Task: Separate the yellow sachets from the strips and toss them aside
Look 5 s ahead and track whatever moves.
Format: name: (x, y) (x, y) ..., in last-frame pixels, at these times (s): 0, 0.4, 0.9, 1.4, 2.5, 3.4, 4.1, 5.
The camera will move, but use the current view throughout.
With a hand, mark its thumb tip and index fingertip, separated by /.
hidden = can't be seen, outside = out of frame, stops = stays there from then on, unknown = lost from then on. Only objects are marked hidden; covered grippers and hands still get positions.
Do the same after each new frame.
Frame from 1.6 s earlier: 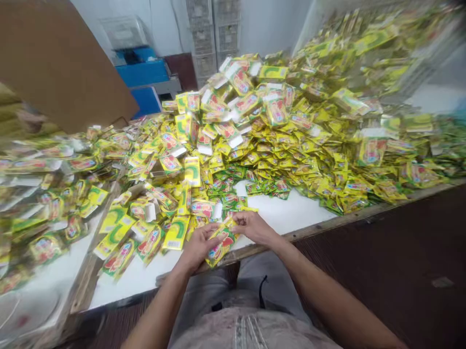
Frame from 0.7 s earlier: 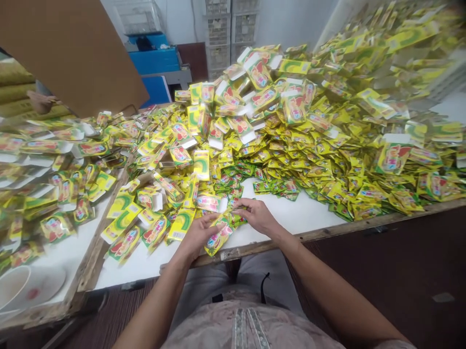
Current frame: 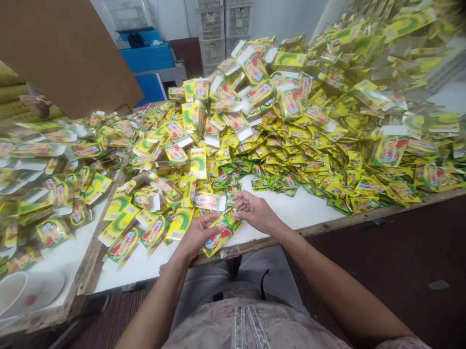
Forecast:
yellow printed carton: (219, 238) (218, 242) (220, 243) (220, 252) outside hidden hidden hidden
small green sachet: (234, 209) (234, 216) (232, 223) hidden hidden hidden hidden hidden
bunch of yellow and green sachets: hidden hidden (254, 208) (254, 208) (254, 208) (253, 212) (228, 226) (231, 222)
left hand: (227, 229)/(223, 218) (227, 230)/(225, 221) (231, 233)/(228, 224) (232, 233)/(231, 226) (29, 111)/(47, 121) (256, 221)/(248, 219) (232, 222)/(227, 221) (235, 227)/(229, 221)
right hand: (231, 215)/(231, 204) (235, 227)/(237, 208) (231, 232)/(228, 214) (230, 242)/(222, 217) (258, 202)/(259, 196) (251, 215)/(252, 215) (249, 204)/(244, 195) (232, 225)/(233, 222)

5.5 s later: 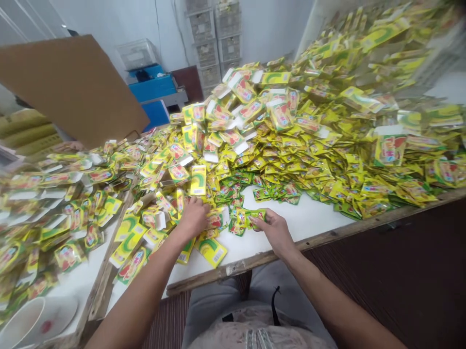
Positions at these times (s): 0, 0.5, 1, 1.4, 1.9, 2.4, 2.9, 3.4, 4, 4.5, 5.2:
yellow printed carton: (211, 220) (230, 230) (232, 242) (231, 245) (232, 251) hidden hidden hidden hidden hidden hidden
bunch of yellow and green sachets: (256, 218) (250, 210) (246, 219) hidden hidden hidden hidden hidden hidden hidden hidden
bunch of yellow and green sachets: hidden hidden hidden hidden hidden hidden (262, 203) (261, 218) (252, 228) (245, 221) (235, 226)
left hand: (208, 220)/(209, 214) (228, 228)/(226, 225) (236, 239)/(233, 226) (235, 238)/(233, 226) (240, 246)/(240, 238) (42, 135)/(21, 135) (228, 227)/(226, 226) (245, 228)/(245, 228) (249, 226)/(247, 226) (231, 222)/(225, 227) (235, 225)/(231, 219)
right hand: (249, 216)/(252, 216) (244, 212)/(253, 215) (242, 218)/(245, 215) (240, 232)/(240, 222) (234, 236)/(232, 224) (257, 211)/(255, 208) (267, 208)/(258, 207) (264, 224)/(259, 209) (249, 235)/(255, 227) (250, 224)/(253, 222) (236, 227)/(237, 225)

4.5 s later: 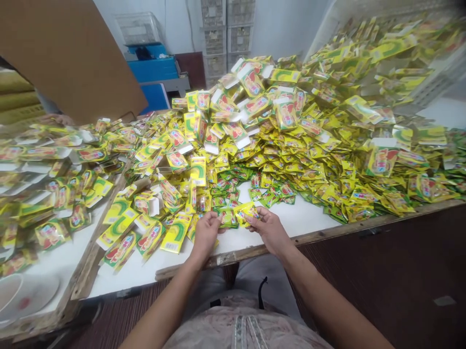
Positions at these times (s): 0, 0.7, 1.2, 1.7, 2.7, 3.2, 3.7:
yellow printed carton: hidden hidden hidden (210, 221) (221, 237) (217, 236) (217, 240)
bunch of yellow and green sachets: (240, 214) (229, 219) (242, 214) (240, 198) (236, 213) (230, 216) (230, 223)
left hand: (226, 214)/(219, 219) (230, 217)/(226, 212) (196, 198)/(187, 194) (207, 216)/(207, 210) (221, 228)/(219, 221) stops
right hand: (245, 217)/(248, 216) (231, 219)/(231, 218) (239, 213)/(240, 214) (239, 201)/(244, 206) (227, 220)/(233, 223) (233, 218)/(235, 221) (231, 226)/(234, 227)

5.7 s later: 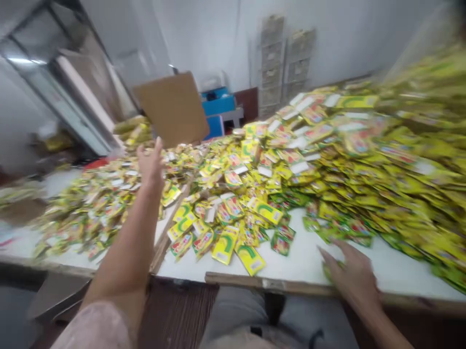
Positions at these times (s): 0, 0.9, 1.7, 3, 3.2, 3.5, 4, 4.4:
yellow printed carton: (225, 245) (225, 245) (225, 245) (225, 245) (223, 240) (223, 236) (238, 230) (243, 233)
bunch of yellow and green sachets: hidden hidden (319, 248) (283, 263) (278, 255) (277, 251) (260, 221) (253, 220)
small green sachet: (331, 270) (327, 276) (324, 264) stops
left hand: (162, 140)/(151, 140) (290, 245)/(287, 233) (301, 260)/(290, 253) (252, 253)/(246, 254) (236, 254)/(222, 237) (225, 241)/(223, 234) (236, 230)/(238, 225) (244, 230)/(245, 226)
right hand: (321, 249)/(324, 241) (315, 273)/(316, 265) (324, 236)/(320, 240) (276, 261)/(276, 257) (274, 257)/(275, 251) (271, 248)/(273, 247) (257, 219)/(268, 226) (251, 222)/(251, 216)

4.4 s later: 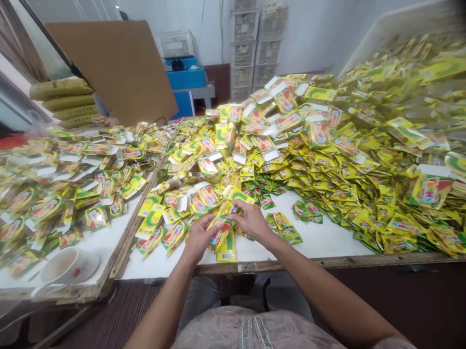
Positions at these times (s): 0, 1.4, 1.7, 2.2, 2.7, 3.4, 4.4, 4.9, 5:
yellow printed carton: (220, 225) (128, 140) hidden hidden hidden hidden hidden hidden hidden
yellow printed carton: (226, 247) (226, 247) (226, 247) (230, 236) (228, 229) (213, 224) (236, 259) (238, 254) (238, 251)
bunch of yellow sachets: hidden (279, 221) (278, 221) (275, 214) (266, 217) (264, 231) (253, 244) hidden hidden
left hand: (222, 223)/(222, 217) (141, 140)/(133, 140) (234, 213)/(230, 219) (232, 242)/(218, 221) (230, 231)/(214, 209) (213, 237)/(213, 219) (236, 251)/(236, 242) (241, 245)/(237, 236) (241, 244)/(237, 235)
right hand: (228, 213)/(228, 206) (277, 222)/(277, 217) (281, 226)/(284, 217) (275, 215)/(273, 205) (266, 219)/(262, 216) (263, 234)/(261, 226) (251, 247)/(249, 238) (268, 232)/(260, 216) (271, 231)/(261, 215)

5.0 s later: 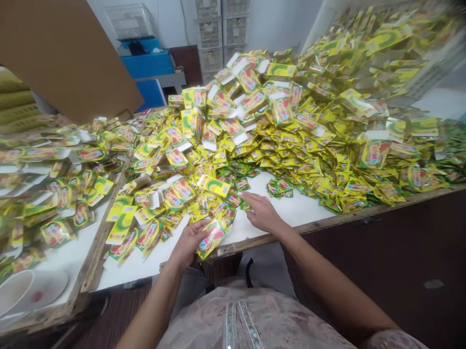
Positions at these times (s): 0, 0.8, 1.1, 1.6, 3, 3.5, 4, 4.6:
yellow printed carton: (215, 185) (215, 185) (215, 185) (215, 185) (212, 186) (203, 223) (201, 232) (201, 234)
small green sachet: (245, 205) (228, 216) (224, 217) (223, 221) hidden hidden hidden hidden
left hand: (214, 230)/(213, 222) (215, 230)/(214, 220) (216, 230)/(213, 221) (215, 230)/(214, 221) (155, 183)/(152, 182) (201, 213)/(195, 209) (203, 221)/(199, 220) (205, 220)/(200, 217)
right hand: (246, 212)/(236, 199) (224, 218)/(235, 220) (222, 222)/(233, 224) (225, 222)/(226, 222) (220, 198)/(222, 179) (211, 208)/(215, 210) (213, 210)/(222, 211) (226, 216)/(222, 209)

